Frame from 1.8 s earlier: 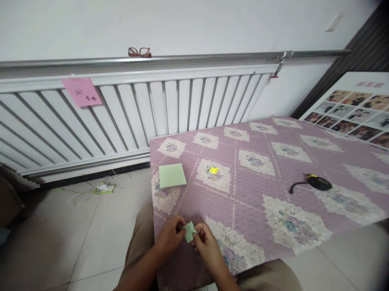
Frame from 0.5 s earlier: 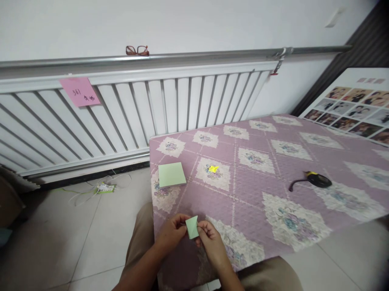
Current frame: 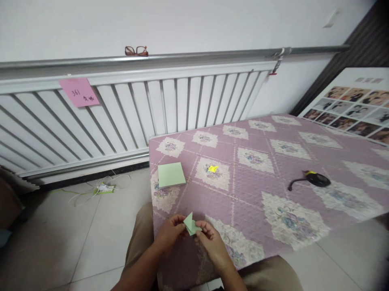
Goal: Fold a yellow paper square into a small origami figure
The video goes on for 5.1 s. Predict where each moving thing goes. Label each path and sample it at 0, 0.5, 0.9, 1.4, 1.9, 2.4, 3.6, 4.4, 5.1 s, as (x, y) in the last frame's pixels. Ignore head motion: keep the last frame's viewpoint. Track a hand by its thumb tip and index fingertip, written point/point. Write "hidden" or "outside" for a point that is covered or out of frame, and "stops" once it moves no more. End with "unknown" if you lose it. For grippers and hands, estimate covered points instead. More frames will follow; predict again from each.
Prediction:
right hand: (195, 229)/(195, 225) (194, 227)/(193, 227) (197, 224)/(194, 227) (197, 222)/(196, 231) (198, 220)/(197, 235) (198, 219)/(197, 232) (194, 227)/(194, 226) (193, 225)/(194, 228) (190, 226)/(191, 223)

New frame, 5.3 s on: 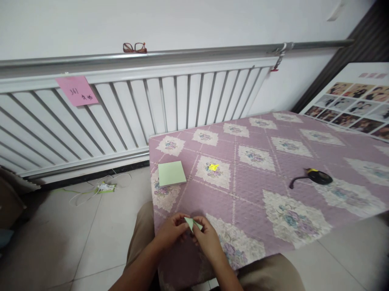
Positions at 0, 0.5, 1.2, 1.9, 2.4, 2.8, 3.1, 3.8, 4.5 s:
left hand: (189, 225)/(190, 219) (193, 232)/(193, 223) (191, 230)/(194, 224) (188, 225)/(190, 227) (185, 219)/(187, 220) (184, 217)/(185, 218) (188, 219)/(188, 222) (190, 223)/(186, 227) (191, 235)/(194, 237)
right hand: (192, 223)/(192, 220) (194, 221)/(191, 224) (194, 223)/(190, 225) (192, 224)/(192, 226) (197, 216)/(193, 222) (195, 220)/(197, 220) (194, 222)/(196, 228) (194, 224)/(195, 230) (196, 221)/(195, 227)

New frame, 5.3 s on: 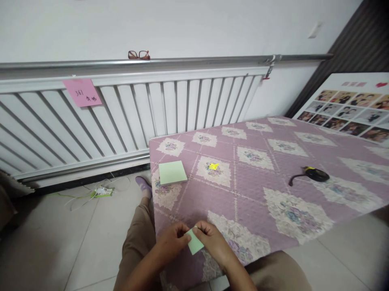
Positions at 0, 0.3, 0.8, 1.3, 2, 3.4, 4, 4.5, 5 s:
left hand: (190, 238)/(189, 237) (185, 239)/(184, 240) (183, 238)/(183, 236) (182, 238)/(183, 239) (181, 239)/(183, 241) (181, 240)/(182, 241) (182, 240)/(185, 233) (183, 240)/(186, 239) (184, 244)/(188, 237)
right hand: (193, 227)/(196, 236) (198, 237)/(196, 232) (196, 238)/(194, 236) (198, 237)/(198, 240) (197, 237)/(195, 236) (198, 238)/(198, 241) (196, 238)/(193, 235) (196, 237)/(193, 237) (197, 242)/(192, 236)

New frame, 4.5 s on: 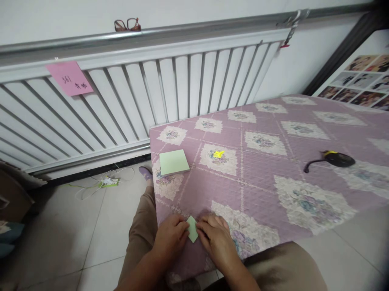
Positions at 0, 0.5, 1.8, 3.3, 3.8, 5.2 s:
right hand: (200, 228)/(196, 228) (200, 233)/(195, 227) (199, 227)/(199, 230) (197, 222)/(200, 228) (196, 219)/(201, 227) (196, 219)/(201, 227)

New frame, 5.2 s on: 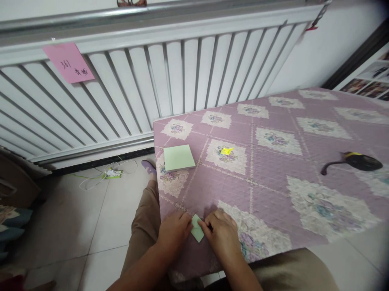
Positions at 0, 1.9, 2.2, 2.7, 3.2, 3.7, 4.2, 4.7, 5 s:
left hand: (190, 222)/(188, 225) (189, 230)/(188, 231) (191, 230)/(186, 228) (190, 222)/(191, 226) (190, 224)/(192, 229) (189, 220)/(190, 223) (187, 226)/(186, 226) (186, 233)/(191, 223) (188, 239)/(196, 226)
right hand: (202, 219)/(207, 227) (205, 237)/(197, 223) (205, 237)/(199, 225) (207, 230)/(201, 228) (205, 225)/(203, 230) (205, 222)/(201, 225) (201, 226)/(200, 229) (204, 230)/(197, 227) (207, 230)/(197, 223)

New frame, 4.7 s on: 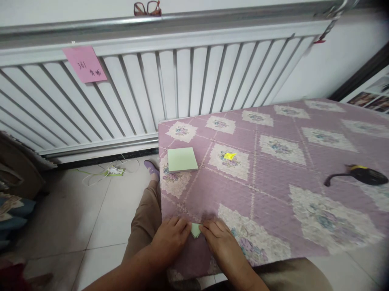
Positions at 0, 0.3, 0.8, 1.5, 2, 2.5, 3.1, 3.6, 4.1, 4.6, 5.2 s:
folded light green origami paper: (195, 230) (195, 230) (195, 230) (195, 229) (196, 226) (195, 229) (196, 231) (197, 235) (198, 236) stops
left hand: (186, 234)/(192, 225) (188, 240)/(196, 228) (185, 238)/(192, 225) (186, 230)/(187, 226) (185, 225)/(188, 227) (189, 230)/(184, 231) (194, 230)/(189, 231) (197, 235)/(192, 238) (193, 236)/(194, 230) (193, 237)/(194, 241) (195, 234)/(189, 236)
right hand: (205, 232)/(197, 228) (207, 232)/(198, 224) (204, 236)/(195, 228) (203, 234)/(195, 223) (201, 227)/(196, 230) (202, 235)/(201, 235) (200, 233)/(204, 238) (204, 234)/(204, 239) (202, 238)/(204, 246) (203, 241)/(204, 248) (205, 237)/(205, 244)

